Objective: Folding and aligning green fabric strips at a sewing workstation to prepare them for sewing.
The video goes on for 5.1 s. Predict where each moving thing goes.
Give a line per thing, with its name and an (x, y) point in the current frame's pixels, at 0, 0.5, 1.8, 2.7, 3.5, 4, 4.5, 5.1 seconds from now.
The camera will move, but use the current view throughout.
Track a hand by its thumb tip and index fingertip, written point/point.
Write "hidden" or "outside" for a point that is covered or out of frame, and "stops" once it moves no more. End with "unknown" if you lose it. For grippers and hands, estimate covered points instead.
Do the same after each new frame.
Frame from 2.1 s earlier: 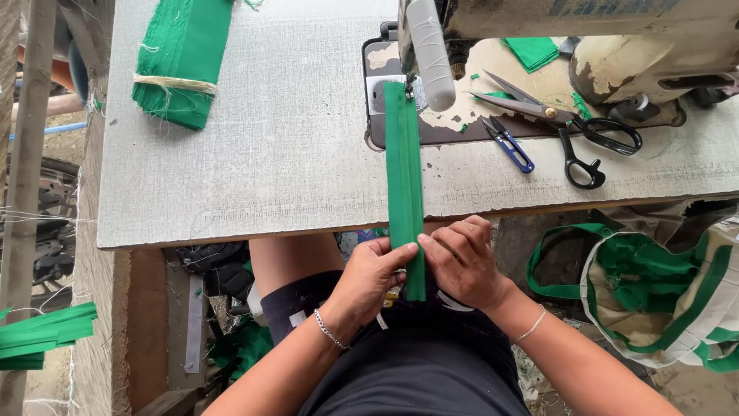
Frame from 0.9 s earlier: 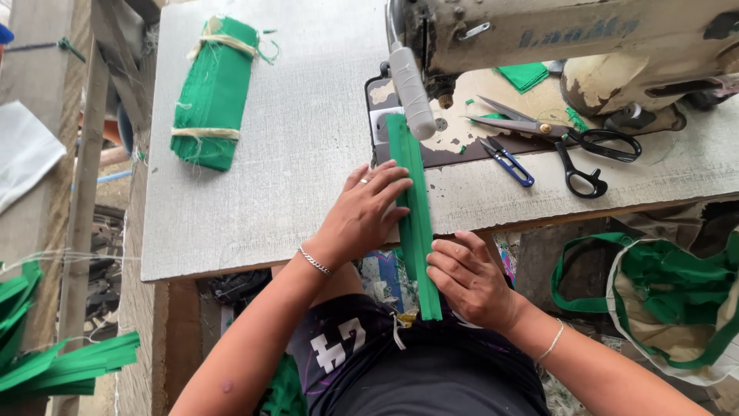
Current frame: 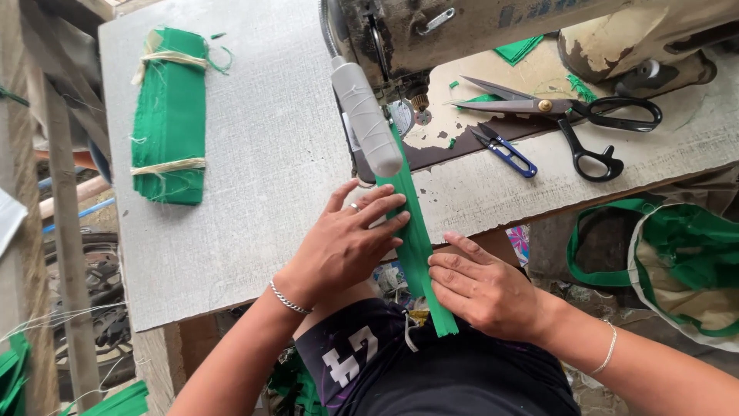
green zipper strip with fabric: (411, 231) (406, 200) (353, 88) (350, 70) (357, 79) (355, 86) (356, 91) (357, 93)
left hand: (403, 241)/(411, 220) (376, 184)/(388, 171) (384, 146)/(386, 147) (388, 140)/(379, 142) (379, 133)/(372, 137) (379, 132)/(373, 131) (375, 128)/(367, 134) (367, 131)/(375, 133)
right hand: (438, 291)/(429, 285) (418, 220)/(416, 222) (399, 145)/(404, 146) (396, 114)/(398, 139) (404, 146)/(397, 134) (408, 138)/(409, 132) (413, 139)/(415, 133) (427, 136)/(426, 141)

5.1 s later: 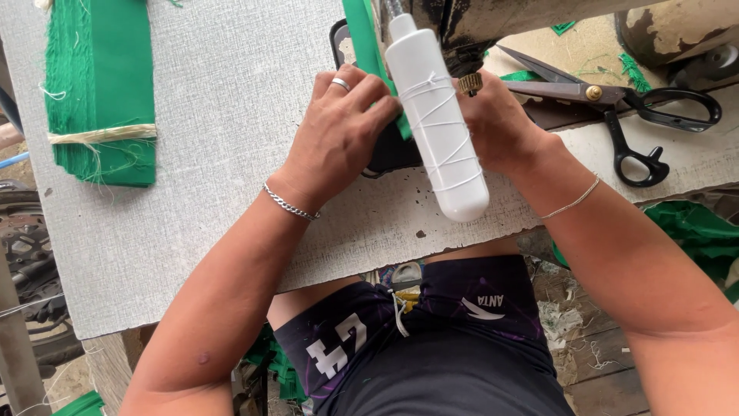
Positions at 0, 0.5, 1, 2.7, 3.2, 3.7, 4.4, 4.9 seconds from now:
green zipper strip with fabric: (367, 49) (373, 54) (373, 57) (363, 24) (335, 41) (255, 232) (227, 242) (226, 265)
blue thread snips: (537, 132) (537, 132) (537, 132) (537, 132) (537, 132) (537, 132) (350, 239) (384, 200)
left hand: (382, 105)/(391, 107) (388, 122)/(387, 125) (382, 131)/(396, 123) (368, 118)/(397, 103) (383, 141)/(392, 140) (341, 294)/(342, 271) (313, 311)/(309, 282) (316, 317)/(305, 286)
right hand: (446, 111)/(443, 117) (455, 112)/(473, 140) (415, 127)/(463, 118) unknown

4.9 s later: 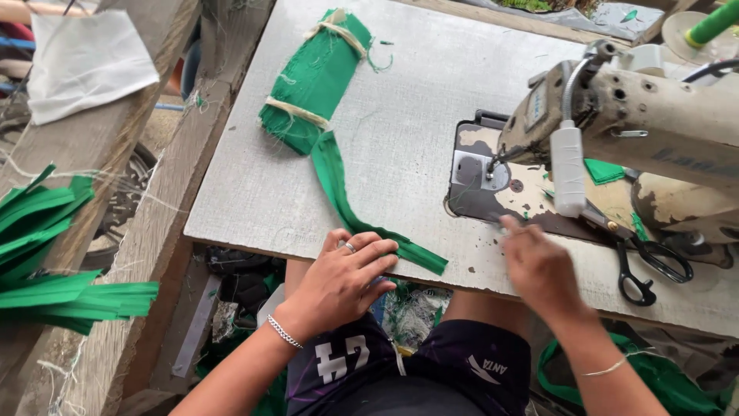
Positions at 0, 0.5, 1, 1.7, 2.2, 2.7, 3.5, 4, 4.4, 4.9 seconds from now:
green zipper strip with fabric: (354, 220) (395, 238) (352, 265) (333, 257) (358, 266) (517, 282) (439, 262) (469, 268) (481, 246) (481, 246)
green fabric strip: hidden hidden hidden hidden hidden hidden hidden (402, 198) (431, 290) (465, 320)
blue thread snips: (467, 229) (500, 213) (359, 172) (516, 194) (629, 209) stops
left hand: (398, 283)/(398, 259) (415, 301)/(429, 281) (386, 287)/(400, 289) (373, 281)/(385, 282) (392, 246)/(404, 241) (429, 240)/(430, 217) (323, 105)/(323, 104) (395, 181)/(403, 183) (430, 282)/(416, 244) (470, 303)/(471, 302)
right hand: (510, 239)/(506, 222) (505, 230)/(505, 206) (376, 184)/(370, 175) (515, 195)/(505, 180) (547, 245)/(539, 238) (424, 273)/(432, 258) (401, 200)/(405, 186) (421, 193)/(415, 201) (422, 287)/(410, 278) (455, 319)/(444, 294)

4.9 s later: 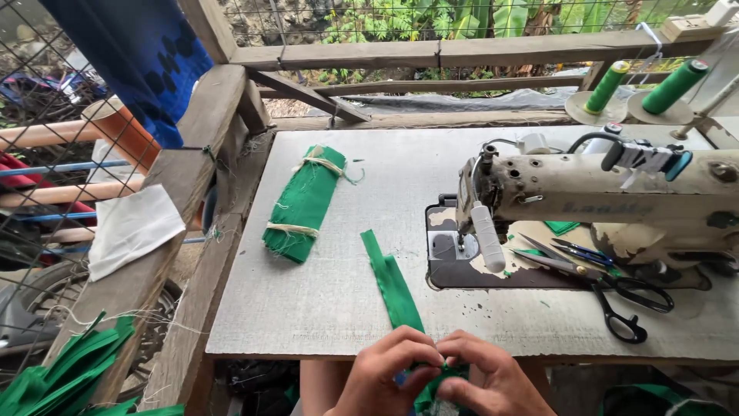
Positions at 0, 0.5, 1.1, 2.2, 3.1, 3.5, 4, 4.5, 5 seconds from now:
green zipper strip with fabric: (401, 306) (401, 306) (401, 306) (401, 306) (401, 306) (405, 327) (462, 328) (454, 363) (494, 362)
green fabric strip: (441, 381) (431, 362) (433, 351) (440, 350) (444, 359) (447, 378) (453, 346) (490, 330) (469, 384)
left hand: (436, 363)/(436, 362) (435, 351)/(435, 350) (431, 346)/(426, 336) (439, 342)/(444, 342) (367, 258)/(353, 251) (377, 255)/(364, 252) (420, 313)/(420, 317) (436, 332)/(441, 332) (445, 332)/(447, 331)
right hand: (436, 383)/(426, 362) (443, 366)/(444, 320) (445, 350)/(441, 341) (454, 339)/(448, 341) (459, 348)/(455, 354) (458, 362)/(460, 371) (456, 324)/(453, 328) (500, 292)/(499, 292) (452, 338)/(446, 335)

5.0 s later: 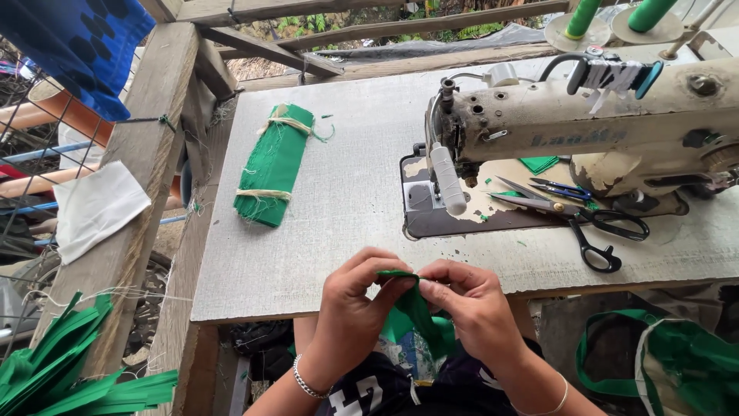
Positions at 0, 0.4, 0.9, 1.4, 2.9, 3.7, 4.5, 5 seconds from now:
green zipper strip with fabric: (406, 298) (420, 300) (414, 275) (406, 282) (395, 284) (410, 259) (387, 243) (394, 271)
green fabric strip: (436, 326) (431, 327) (429, 322) (423, 319) (419, 319) (411, 297) (403, 289) hidden
left hand: (408, 278)/(410, 277) (418, 280)/(414, 280) (430, 294)/(424, 280) (409, 280)/(415, 278) (407, 288)/(410, 281) (404, 275)/(400, 280) (389, 262)/(392, 263) (392, 279)/(401, 277)
right hand: (422, 284)/(416, 282) (428, 289)/(419, 289) (427, 287)/(415, 284) (414, 293)/(416, 295) (416, 282)/(407, 287) (418, 276)/(413, 273) (430, 252)/(431, 218) (422, 295)/(427, 265)

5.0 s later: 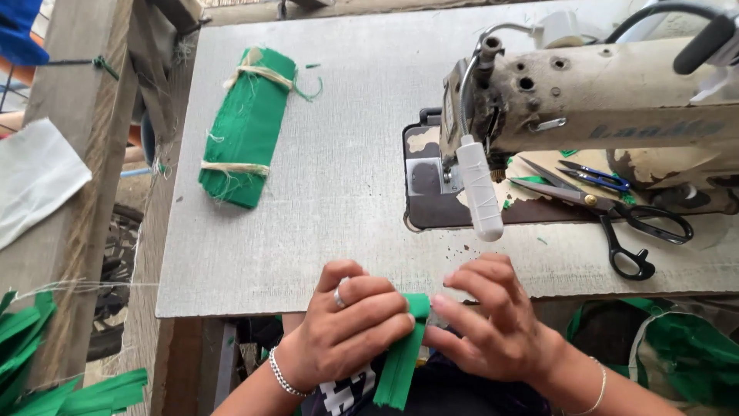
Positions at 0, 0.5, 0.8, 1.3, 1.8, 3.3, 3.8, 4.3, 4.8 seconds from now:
green zipper strip with fabric: (404, 341) (437, 353) (442, 354) (455, 304) (440, 262) (437, 266) (443, 269) (441, 270) (443, 265)
left hand: (398, 335)/(408, 323) (423, 338)/(430, 329) (405, 337)/(402, 347) (425, 292)/(428, 300) (431, 216)/(436, 213) (440, 176)/(432, 189) (440, 178)/(434, 186) (452, 181)/(423, 186) (435, 175)/(428, 188)
right hand: (430, 327)/(440, 294) (452, 326)/(444, 315) (456, 332)/(448, 316) (462, 286)/(455, 286) (447, 212)/(448, 211) (461, 183)/(456, 187) (454, 185)/(451, 191) (454, 181)/(496, 156) (468, 175)/(498, 161)

